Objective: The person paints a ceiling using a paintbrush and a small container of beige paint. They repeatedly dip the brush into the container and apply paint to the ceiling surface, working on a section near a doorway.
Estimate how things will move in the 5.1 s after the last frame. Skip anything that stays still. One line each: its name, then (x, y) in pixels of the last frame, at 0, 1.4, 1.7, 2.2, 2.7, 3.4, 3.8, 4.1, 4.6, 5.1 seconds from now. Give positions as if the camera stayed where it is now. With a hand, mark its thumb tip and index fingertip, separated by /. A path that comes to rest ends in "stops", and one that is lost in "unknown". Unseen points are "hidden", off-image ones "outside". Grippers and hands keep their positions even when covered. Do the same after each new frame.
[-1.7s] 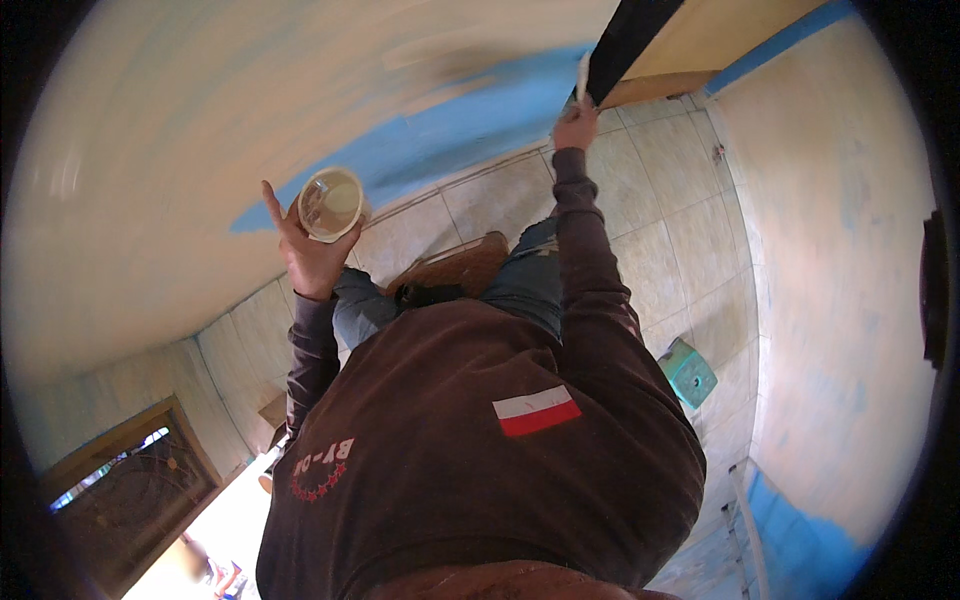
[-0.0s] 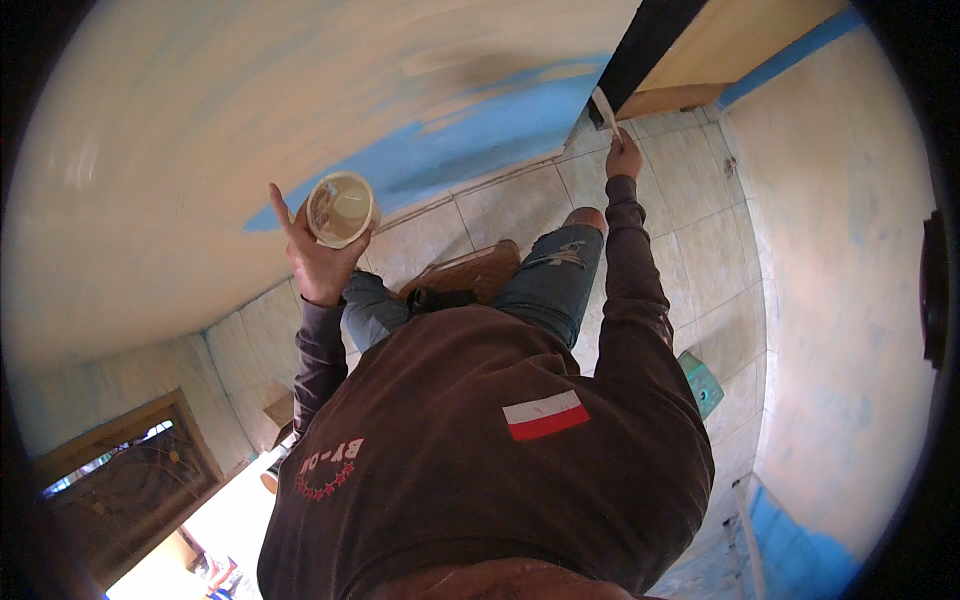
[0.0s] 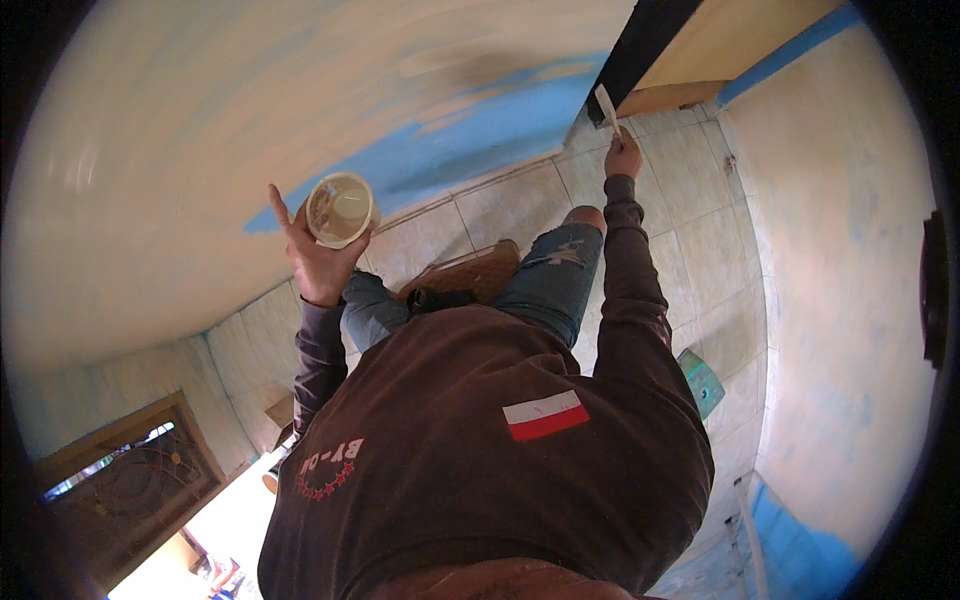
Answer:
paintbrush with orange-tipped handle: (609, 112) (429, 83) (494, 60) (562, 49) (566, 30) outside outside (669, 1) outside (630, 7)
right hand: (615, 135)/(620, 124) (458, 96)/(455, 85) (524, 74)/(525, 63) (587, 77)/(588, 66) (597, 45)/(595, 39) (628, 23)/(637, 14) (530, 37)/(543, 18) (660, 22)/(659, 19) (606, 19)/(615, 15) (623, 29)/(629, 24)

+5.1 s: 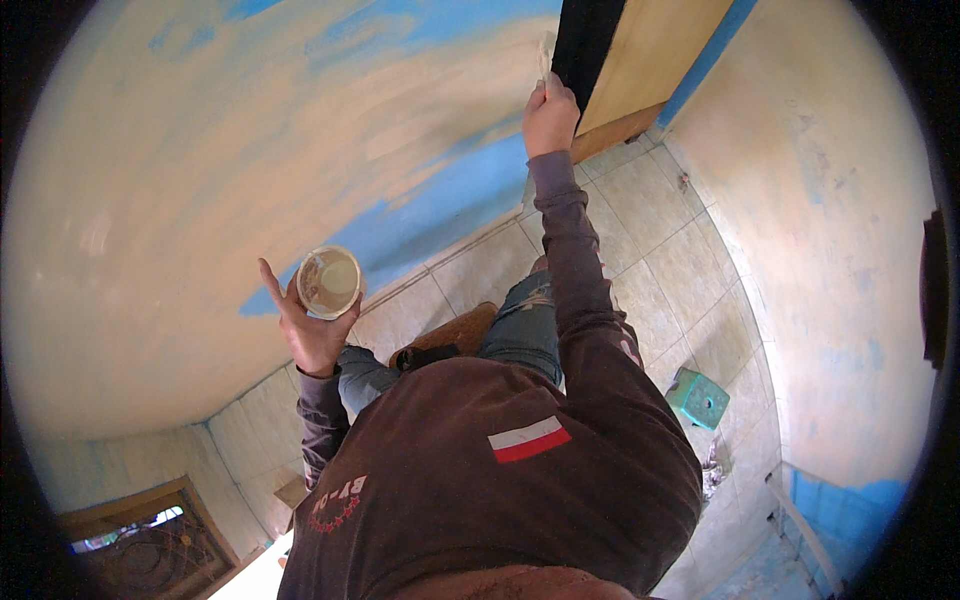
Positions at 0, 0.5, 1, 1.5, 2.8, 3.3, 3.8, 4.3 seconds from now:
paintbrush with orange-tipped handle: (546, 63) (551, 64) (491, 79) (541, 71) (450, 135) (481, 111) (540, 62) (481, 60)
right hand: (543, 84)/(547, 78) (545, 88)/(555, 77) (492, 116)/(504, 91) (524, 95)/(542, 77) (501, 148)/(488, 154) (510, 139)/(486, 129) (524, 82)/(552, 67) (444, 91)/(480, 73)

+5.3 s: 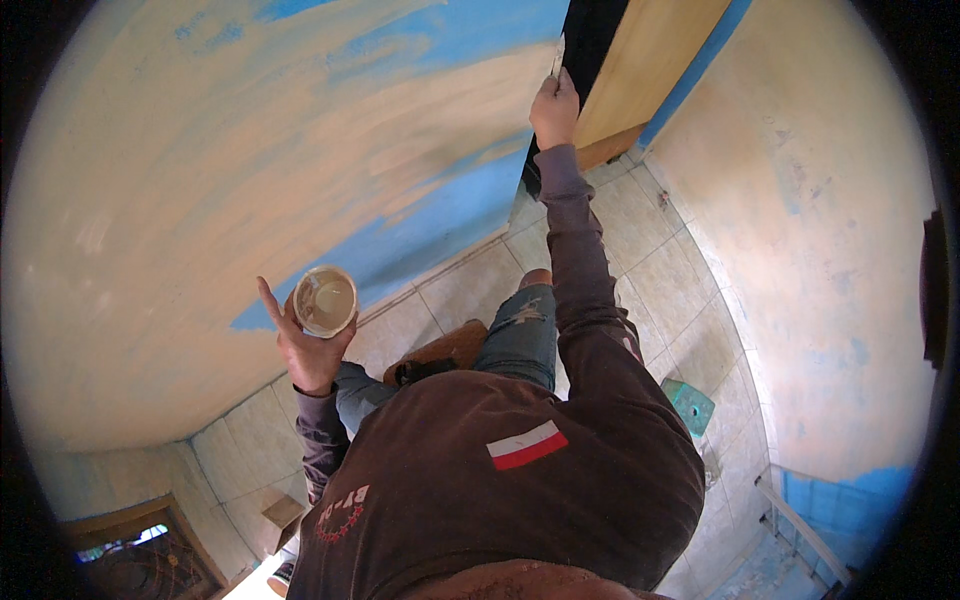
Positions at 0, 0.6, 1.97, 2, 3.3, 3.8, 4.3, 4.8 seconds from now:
paintbrush with orange-tipped handle: (558, 63) (494, 70) (532, 145) (530, 145) (507, 160) (411, 216) (428, 222) (341, 278)
right hand: (551, 76)/(562, 69) (466, 90)/(502, 72) (518, 163)/(535, 153) (515, 163)/(533, 152) (489, 180)/(510, 165) (410, 254)/(419, 227) (419, 247)/(435, 226) (354, 299)/(352, 279)

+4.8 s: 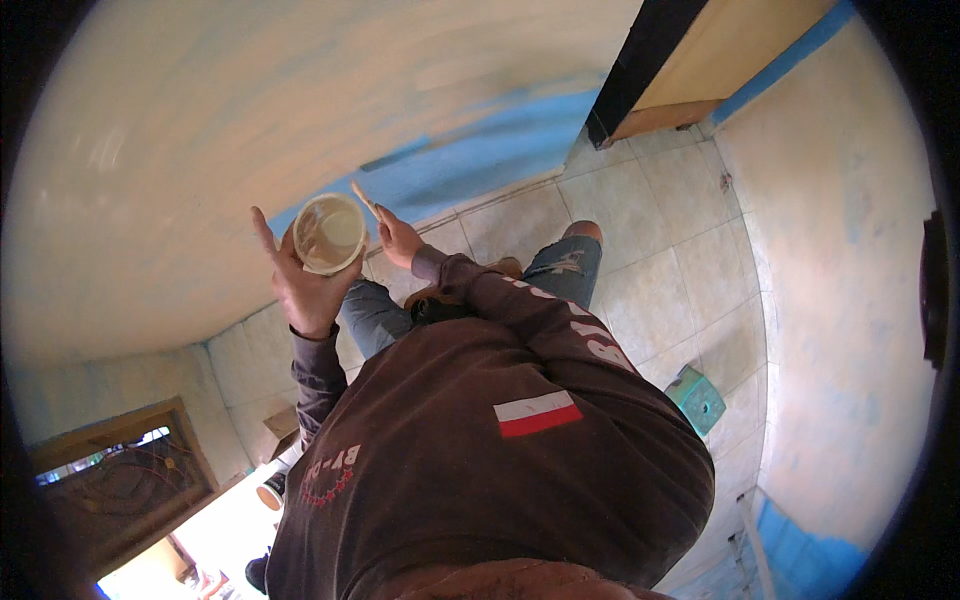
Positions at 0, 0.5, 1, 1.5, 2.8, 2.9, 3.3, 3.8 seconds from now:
small plastic paint container: (329, 232) (330, 235) (339, 243) (352, 238) (363, 275) stops
paintbrush with orange-tipped handle: (367, 202) (467, 145) (463, 202) hidden (475, 244) (474, 246) (466, 252) (472, 209)
brown wooden stool: (438, 297) (438, 297) (438, 297) (457, 262) (460, 311) stops
left hand: (359, 248)/(252, 213) (360, 248)/(254, 208) (366, 261)/(268, 214) (382, 270)/(285, 209) (388, 293)/(297, 243) (388, 298)/(296, 245) (390, 298)/(301, 245) (382, 299)/(301, 245)
right hand: (378, 226)/(380, 204) (485, 158)/(486, 152) (478, 229)/(482, 224) (423, 300)/(425, 292) (482, 251)/(489, 256) (479, 253)/(484, 255) (479, 266)/(480, 260) (506, 216)/(501, 209)

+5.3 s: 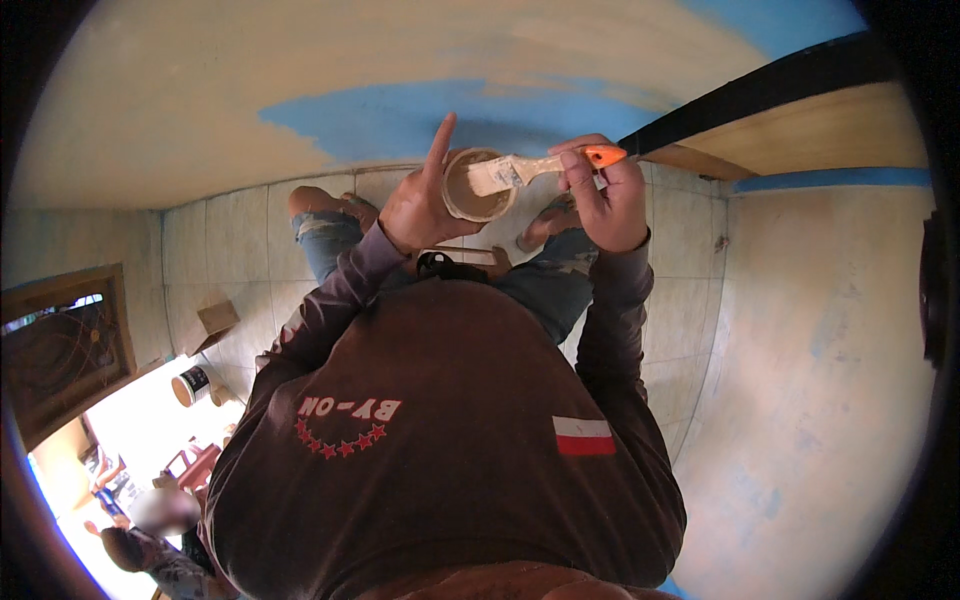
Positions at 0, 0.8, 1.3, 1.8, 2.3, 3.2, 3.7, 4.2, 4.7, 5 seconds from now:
small plastic paint container: (477, 184) (481, 185) (481, 180) (476, 179) (476, 165) (471, 160) (469, 154) (474, 151) (483, 148) (481, 145)
paintbrush with orange-tipped handle: (537, 167) (514, 168) (538, 166) (542, 183) (536, 182) (534, 175) (530, 176) stops
left hand: (479, 222)/(446, 116) (481, 225)/(453, 114) (483, 220)/(448, 109) (482, 218)/(443, 110) (490, 199)/(439, 97) (483, 192)/(427, 97) (482, 183)/(424, 92) (488, 180)/(430, 89) (494, 177)/(440, 86) (495, 173)/(438, 83)
right hand: (564, 155)/(558, 154) (510, 165)/(513, 162) (564, 150)/(560, 154) (577, 180)/(568, 175) (576, 211)/(575, 193) (569, 209)/(570, 190) (566, 211)/(563, 194) (565, 212)/(559, 196) (566, 207)/(565, 192) (564, 206)/(562, 189)

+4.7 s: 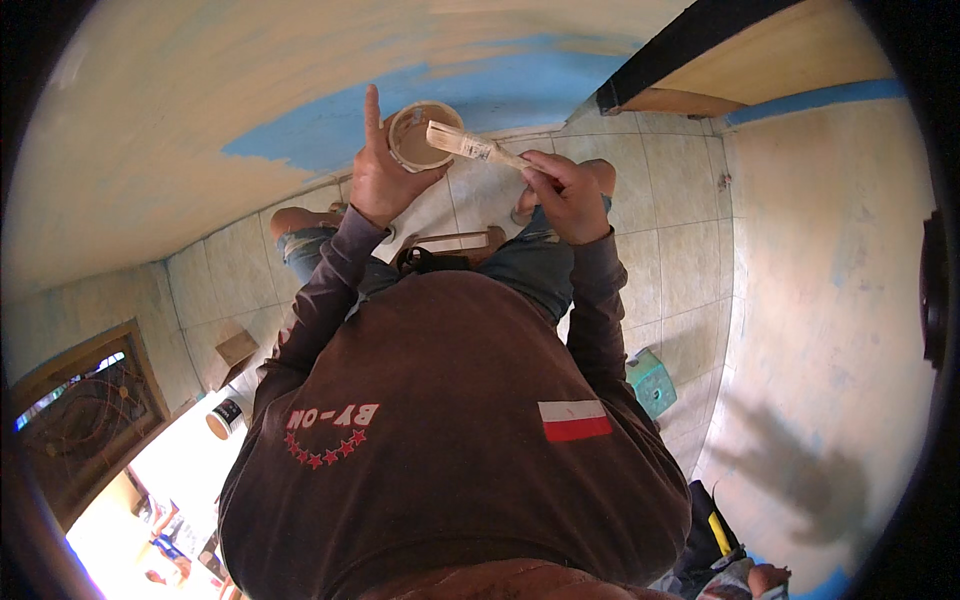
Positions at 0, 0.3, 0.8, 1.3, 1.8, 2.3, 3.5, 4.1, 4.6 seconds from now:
small plastic paint container: (425, 136) (422, 135) (414, 127) (387, 131) (371, 136) (371, 139) (372, 138) (365, 137) (360, 139)
paintbrush with orange-tipped handle: (482, 150) (477, 149) (556, 97) (632, 82) (601, 61) (584, 69) (538, 74) (631, 59) (535, 51)
left hand: (446, 162)/(365, 89) (447, 158)/(364, 86) (435, 150)/(351, 86) (411, 151)/(322, 95) (395, 156)/(304, 104) (395, 159)/(306, 106) (398, 158)/(308, 100) (389, 156)/(298, 104) (387, 157)/(297, 105)
right hand: (527, 176)/(524, 160) (525, 175)/(521, 158) (572, 138)/(569, 126) (618, 104)/(630, 95) (579, 77)/(600, 68) (563, 95)/(584, 83) (517, 105)/(540, 89) (607, 77)/(631, 69) (506, 83)/(534, 64)

